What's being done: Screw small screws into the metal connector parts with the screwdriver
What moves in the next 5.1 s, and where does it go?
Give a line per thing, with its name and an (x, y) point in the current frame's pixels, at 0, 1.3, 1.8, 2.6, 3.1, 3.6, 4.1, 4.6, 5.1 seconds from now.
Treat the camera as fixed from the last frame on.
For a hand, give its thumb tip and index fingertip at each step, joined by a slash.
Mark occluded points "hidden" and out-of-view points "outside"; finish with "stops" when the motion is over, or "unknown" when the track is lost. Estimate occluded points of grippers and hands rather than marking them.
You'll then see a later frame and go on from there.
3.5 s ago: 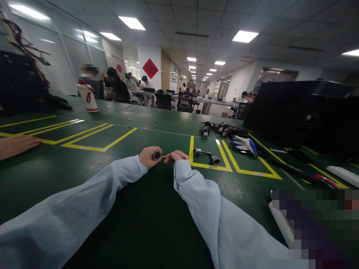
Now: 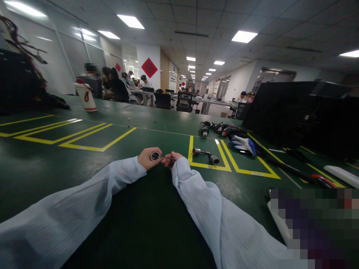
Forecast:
purple-handled screwdriver: (171, 158) (184, 158) (220, 131) (221, 128) (189, 147) (170, 165) (171, 177) (167, 184) (169, 185)
cylindrical metal connector: (155, 156) (168, 164) (204, 169) (212, 171) stops
cylindrical metal connector: (196, 152) (196, 152) (196, 152) (199, 151) (175, 161) (140, 180) (141, 187) stops
left hand: (163, 159)/(159, 159) (175, 169)/(172, 163) (210, 178)/(206, 168) (201, 155)/(197, 146) (183, 164)/(179, 160) (149, 185)/(144, 176) (152, 187)/(145, 190) (150, 185)/(145, 187) (150, 186)/(145, 186)
right hand: (170, 152)/(166, 157) (192, 148)/(192, 155) (228, 126)/(230, 134) (227, 123)/(230, 132) (198, 140)/(200, 148) (178, 158)/(172, 165) (172, 161)/(167, 177) (160, 170)/(155, 187) (161, 172)/(156, 189)

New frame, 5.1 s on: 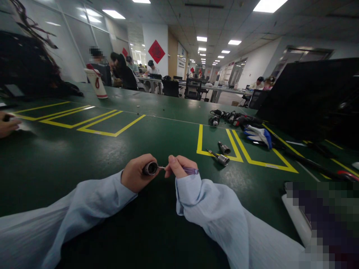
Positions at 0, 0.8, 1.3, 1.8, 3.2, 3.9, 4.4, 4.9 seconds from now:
purple-handled screwdriver: (178, 170) (170, 185) (177, 164) (177, 165) (174, 174) (179, 162) stops
cylindrical metal connector: (151, 169) (152, 171) (152, 169) (152, 166) (155, 166) (157, 160) stops
left hand: (159, 169)/(154, 170) (156, 171)/(156, 169) (161, 171)/(157, 166) (159, 172)/(158, 163) (157, 168)/(161, 159) (160, 166)/(159, 153) stops
right hand: (170, 156)/(165, 173) (156, 169)/(163, 184) (174, 151)/(170, 164) (173, 151)/(168, 166) (163, 162)/(165, 178) (173, 151)/(167, 162) (176, 148)/(170, 160) (174, 149)/(168, 163)

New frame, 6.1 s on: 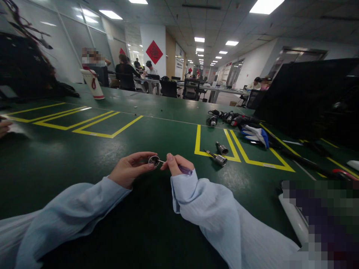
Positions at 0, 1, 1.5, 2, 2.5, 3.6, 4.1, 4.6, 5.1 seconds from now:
purple-handled screwdriver: (176, 167) (171, 177) (169, 179) (174, 172) (170, 175) (173, 170) (168, 178) (171, 176) (171, 176)
cylindrical metal connector: (154, 161) (151, 166) (151, 167) (153, 164) (154, 165) (152, 166) (151, 167) stops
right hand: (169, 155)/(162, 167) (160, 164)/(159, 182) (159, 165)/(158, 181) (165, 160)/(159, 176) (159, 162)/(157, 178) (165, 157)/(158, 170) (157, 167)/(156, 179) (160, 165)/(155, 179) (161, 165)/(156, 180)

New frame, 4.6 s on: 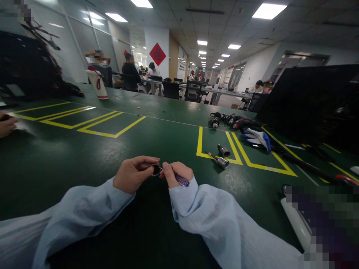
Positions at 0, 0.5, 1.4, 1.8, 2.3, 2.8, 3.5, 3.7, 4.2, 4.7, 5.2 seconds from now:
purple-handled screwdriver: (175, 176) (175, 176) (173, 180) (173, 178) (173, 177) (173, 174) (168, 181) (168, 180) (167, 182) (167, 186) (167, 182)
right hand: (165, 165)/(160, 179) (166, 165)/(161, 180) (163, 167)/(159, 180) (163, 167)/(160, 179) (163, 167)/(161, 179) (161, 164)/(158, 175) (154, 175)/(154, 180) (154, 175)/(155, 181) (153, 176)/(155, 184) (152, 180)/(155, 184) (164, 177)/(164, 185)

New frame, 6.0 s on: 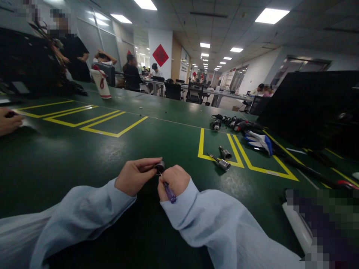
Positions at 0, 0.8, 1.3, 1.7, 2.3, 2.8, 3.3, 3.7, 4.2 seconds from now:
purple-handled screwdriver: (166, 186) (174, 176) (178, 169) (176, 173) (173, 176) (172, 177) (172, 178) (168, 180) (177, 169)
cylindrical metal connector: (159, 167) (161, 164) (159, 162) (159, 165) (157, 166) (157, 166) (157, 166) (157, 165) (154, 146)
left hand: (162, 171)/(163, 160) (163, 170)/(161, 159) (161, 166)/(158, 156) (161, 166)/(159, 158) (159, 166)/(160, 159) (158, 166)/(159, 159) (158, 166)/(159, 160) (159, 167)/(160, 160) (155, 146)/(154, 143)
right hand: (162, 178)/(162, 187) (165, 170)/(169, 176) (168, 165)/(175, 170) (167, 168)/(167, 174) (164, 172)/(166, 177) (164, 173)/(165, 177) (165, 174)/(163, 180) (163, 175)/(162, 184) (169, 166)/(172, 171)

